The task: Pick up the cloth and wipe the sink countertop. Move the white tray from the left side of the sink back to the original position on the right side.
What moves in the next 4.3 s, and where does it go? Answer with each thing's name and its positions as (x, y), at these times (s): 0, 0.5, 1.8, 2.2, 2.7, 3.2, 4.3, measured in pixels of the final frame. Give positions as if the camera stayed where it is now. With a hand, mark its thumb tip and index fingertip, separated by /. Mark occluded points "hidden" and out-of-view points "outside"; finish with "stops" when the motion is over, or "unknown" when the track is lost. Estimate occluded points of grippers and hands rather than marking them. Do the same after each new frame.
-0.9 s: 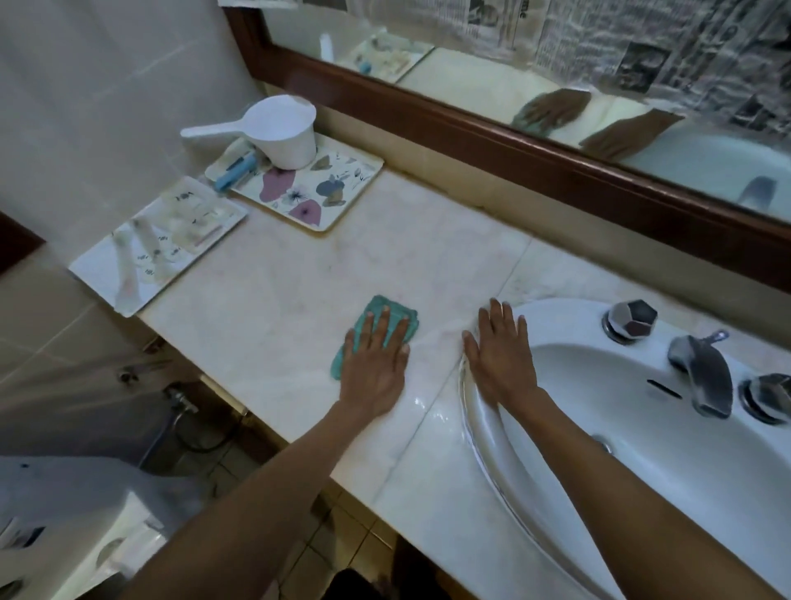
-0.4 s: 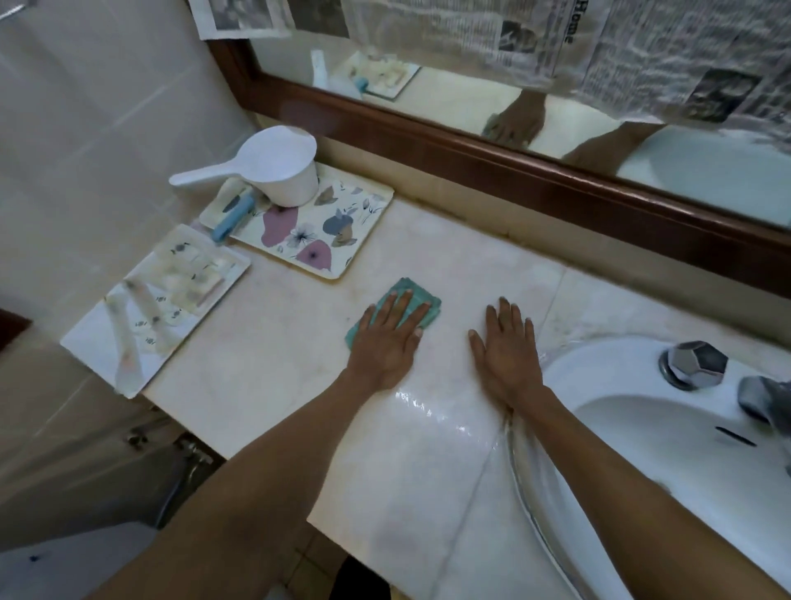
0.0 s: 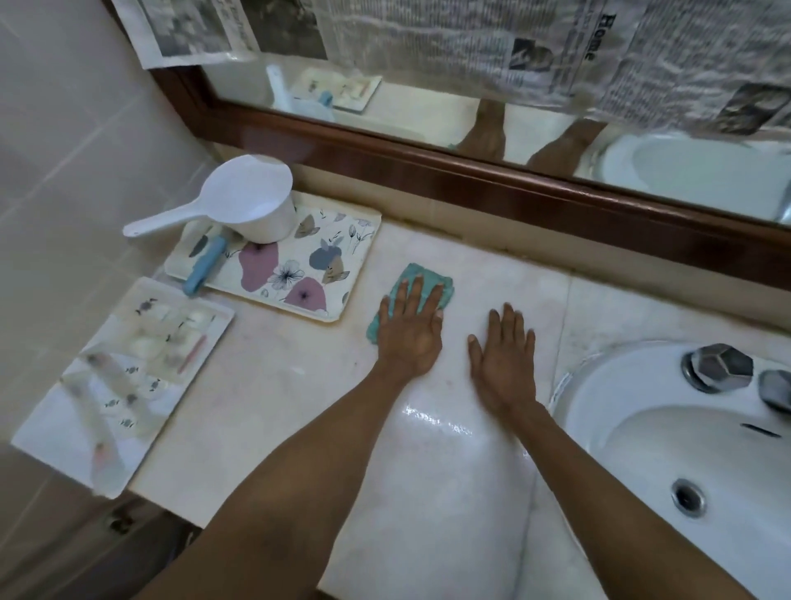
white tray with toiletries: (125, 382) (125, 382) (118, 416) (151, 458) (473, 494) outside outside
left hand: (435, 314)/(435, 286) (270, 330)/(280, 320) (90, 446)/(13, 463) (127, 486)/(27, 477) (407, 482)/(328, 404) outside/(757, 372) outside
right hand: (475, 336)/(496, 313) (385, 302)/(385, 311) (170, 388)/(216, 330) (221, 434)/(271, 370) (558, 512)/(595, 426) outside outside

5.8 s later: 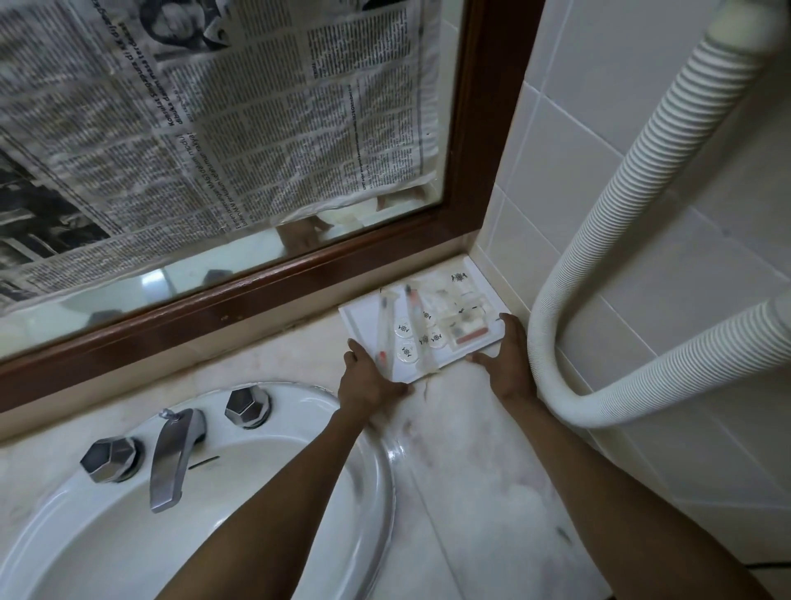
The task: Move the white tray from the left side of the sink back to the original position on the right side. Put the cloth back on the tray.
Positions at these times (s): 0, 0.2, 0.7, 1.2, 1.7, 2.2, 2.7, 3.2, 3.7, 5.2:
white tray with toiletries: (425, 323) (422, 321) (411, 331) (327, 402) hidden hidden hidden hidden hidden hidden
left hand: (416, 387)/(348, 339) (415, 384)/(346, 335) (374, 386)/(340, 344) (42, 531)/(60, 508) outside outside outside outside outside outside
right hand: (473, 361)/(497, 324) (474, 356)/(499, 320) (447, 352)/(457, 311) (136, 440)/(146, 410) outside outside outside outside outside outside

